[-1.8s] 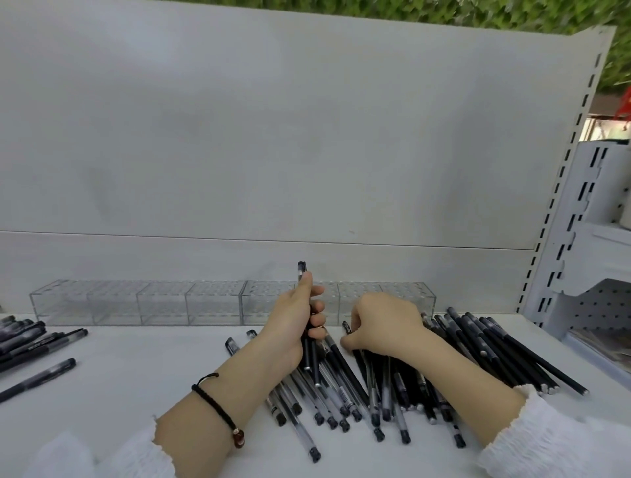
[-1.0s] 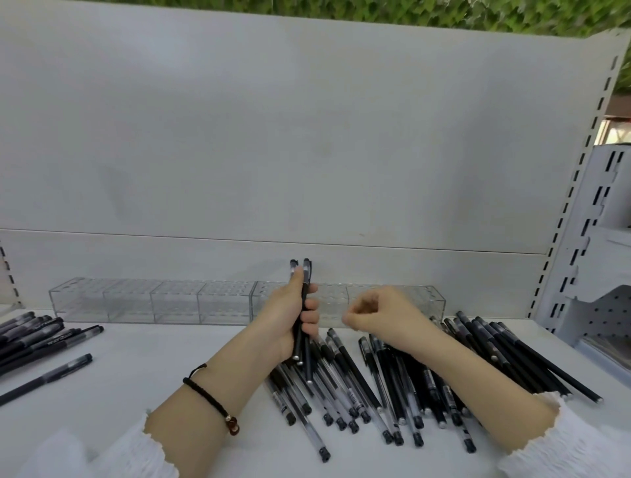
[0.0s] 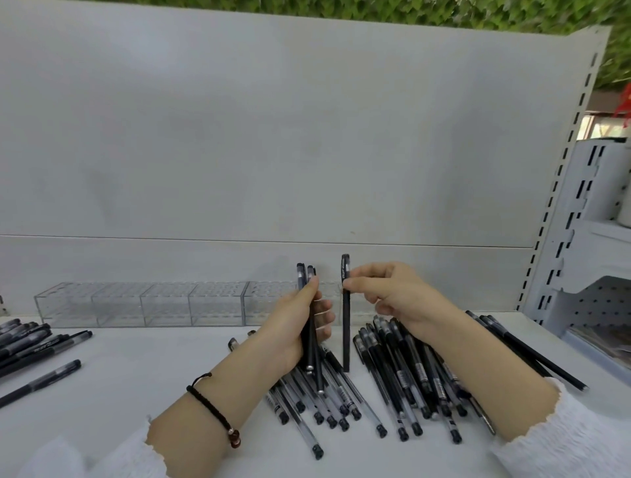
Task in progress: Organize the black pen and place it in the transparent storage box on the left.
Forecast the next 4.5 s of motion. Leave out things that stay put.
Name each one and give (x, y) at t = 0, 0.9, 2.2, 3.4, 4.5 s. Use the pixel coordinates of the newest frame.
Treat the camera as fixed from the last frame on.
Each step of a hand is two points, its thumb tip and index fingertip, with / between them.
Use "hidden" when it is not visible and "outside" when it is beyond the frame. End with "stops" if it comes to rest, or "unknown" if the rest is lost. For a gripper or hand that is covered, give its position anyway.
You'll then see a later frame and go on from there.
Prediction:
left hand: (322, 276)/(323, 296) (337, 285)/(330, 308) (329, 282)/(324, 303) (319, 278)/(329, 308) (323, 275)/(328, 303)
right hand: (338, 287)/(346, 283) (361, 328)/(375, 343) (337, 344)/(345, 340) (347, 341)/(365, 338) (354, 335)/(378, 330)

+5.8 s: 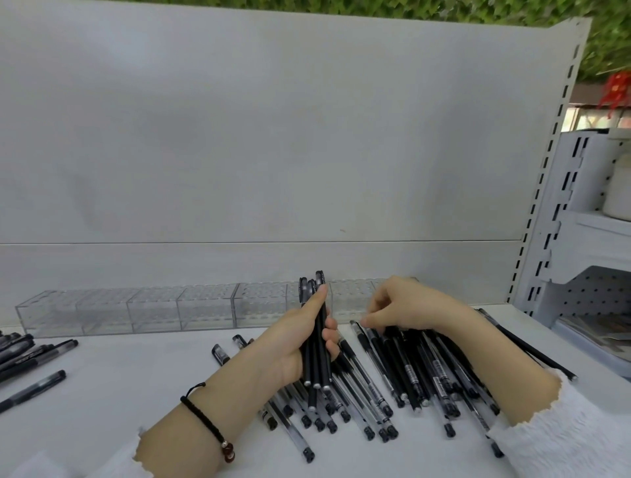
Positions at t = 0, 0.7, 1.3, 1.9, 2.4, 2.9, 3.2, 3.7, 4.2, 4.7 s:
bunch of black pens: (315, 340) (316, 339) (315, 338) (313, 335) (324, 333) (320, 335) (307, 332) (311, 331) (318, 333) (332, 335)
pair of black pens: hidden hidden (381, 364) (371, 337) (349, 309) (337, 312) hidden hidden hidden hidden
black pen: hidden hidden hidden hidden hidden hidden (371, 365) (371, 364) (347, 310) (348, 314)
left hand: (333, 284)/(329, 313) (336, 287)/(331, 314) (334, 286)/(331, 313) (334, 290)/(330, 310) (342, 288)/(361, 305) (354, 295)/(354, 307) (332, 298)/(341, 309) (335, 297)/(339, 305) (341, 299)/(357, 312) (352, 295)/(365, 311)
right hand: (356, 321)/(372, 329) (370, 314)/(390, 308) (356, 336)/(372, 329) (341, 314)/(345, 305) (338, 286)/(337, 283) (332, 286)/(337, 290) (340, 329)/(350, 332) (350, 347)/(359, 340) (342, 291)/(347, 296) (342, 290)/(348, 301)

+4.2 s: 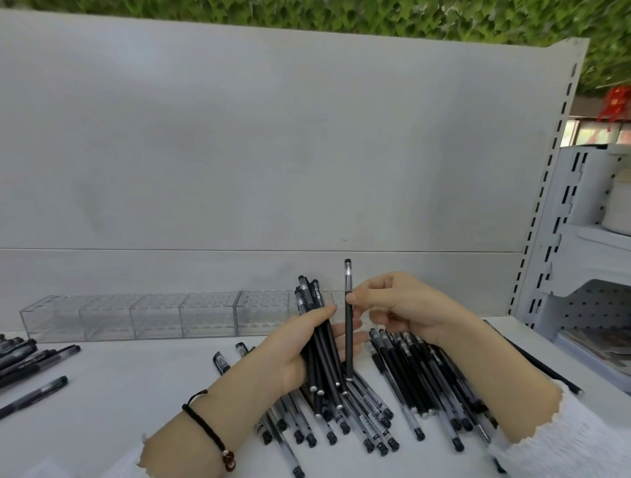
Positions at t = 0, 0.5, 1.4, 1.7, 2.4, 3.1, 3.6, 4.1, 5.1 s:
bunch of black pens: (319, 342) (335, 344) (323, 344) (321, 344) (320, 345) (316, 345) (319, 347) (336, 350) (323, 342)
black pen: (349, 320) (349, 324) (326, 319) (326, 319) (326, 320) (327, 322) hidden hidden hidden
pair of black pens: hidden hidden hidden hidden (385, 372) (384, 369) (368, 321) (353, 326) hidden
black pen: hidden hidden hidden hidden hidden hidden hidden (400, 370) (374, 329)
left hand: (343, 309)/(358, 322) (354, 305)/(366, 322) (352, 308)/(342, 318) (352, 308)/(342, 320) (351, 308)/(342, 323) (341, 310)/(347, 316) (342, 310)/(349, 316) (368, 322)/(376, 334) (358, 305)/(354, 317)
right hand: (344, 300)/(348, 306) (344, 300)/(350, 311) (358, 339)/(379, 336) (354, 347)/(378, 337) (350, 355)/(357, 331) (348, 351)/(349, 334) (350, 292)/(347, 285) (345, 290)/(347, 287) (357, 284)/(362, 293)

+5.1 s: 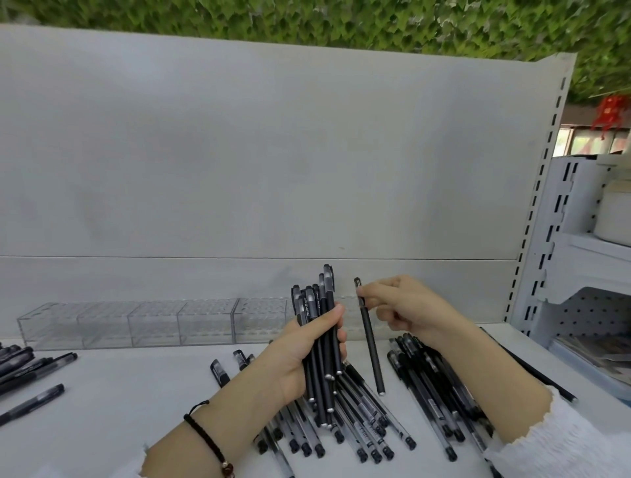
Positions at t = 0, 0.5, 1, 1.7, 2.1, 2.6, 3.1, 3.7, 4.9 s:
bunch of black pens: (318, 350) (328, 351) (330, 352) (272, 307) (95, 351) outside outside outside hidden
black pen: (370, 336) (347, 328) hidden hidden hidden hidden hidden hidden hidden
left hand: (354, 312)/(350, 324) (357, 314)/(364, 325) (366, 321)/(361, 315) (311, 274)/(300, 275) (118, 361)/(121, 338) (61, 377)/(46, 346) (85, 379)/(73, 348) (216, 392)/(216, 362) (385, 340)/(379, 320)
right hand: (353, 292)/(358, 300) (344, 279)/(344, 290) (340, 283)/(337, 264) (324, 311)/(322, 301) (243, 353)/(243, 333) (137, 390)/(146, 365) (145, 401)/(151, 372) (295, 360)/(277, 334) (412, 325)/(401, 318)

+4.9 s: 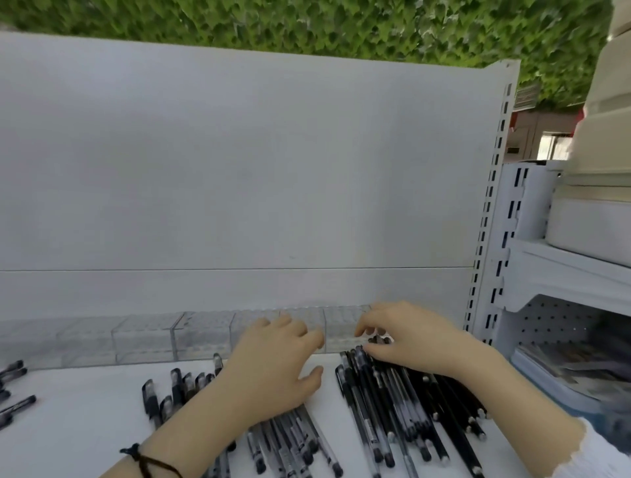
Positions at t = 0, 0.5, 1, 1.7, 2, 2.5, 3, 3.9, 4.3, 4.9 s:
bunch of black pens: hidden hidden (357, 362) (304, 345) (298, 343) (300, 343) (299, 342) (297, 343) (318, 350) (266, 326)
pair of black pens: hidden hidden hidden hidden hidden hidden (367, 391) (353, 348) (339, 346) hidden
left hand: (327, 355)/(325, 333) (331, 352)/(325, 340) (322, 342)/(325, 348) (317, 329)/(324, 334) (309, 321)/(318, 331) (309, 323)/(319, 332) (307, 321)/(318, 330) (305, 319)/(323, 330) (325, 327)/(352, 337) (272, 291)/(284, 315)
right hand: (359, 338)/(350, 330) (355, 353)/(373, 350) (330, 339)/(348, 342) (365, 357)/(362, 360) (335, 366)/(357, 362) (342, 367)/(352, 361) (335, 372)/(362, 356) (336, 320)/(340, 320) (330, 313)/(333, 315) (320, 345)/(321, 347)

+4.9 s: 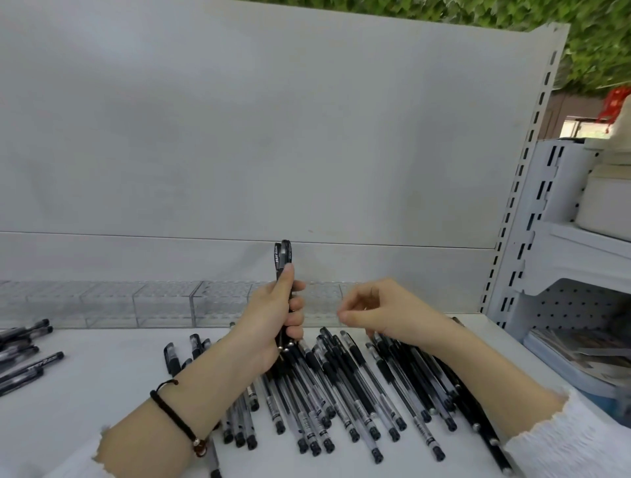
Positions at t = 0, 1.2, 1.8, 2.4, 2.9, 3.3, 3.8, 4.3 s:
bunch of black pens: (284, 298) (301, 311) (322, 326) stops
black pen: (349, 373) (350, 310) hidden hidden hidden hidden hidden hidden
left hand: (291, 263)/(302, 287) (317, 285)/(326, 297) (328, 292)/(338, 314) (326, 291)/(336, 313) (333, 288)/(337, 314) (339, 292)/(340, 315) stops
right hand: (337, 318)/(338, 320) (342, 299)/(348, 302) (369, 301)/(383, 310) (372, 325)/(385, 337) (392, 335)/(410, 335) (387, 342)/(406, 336) (387, 338)/(405, 333) (379, 348)/(396, 337)

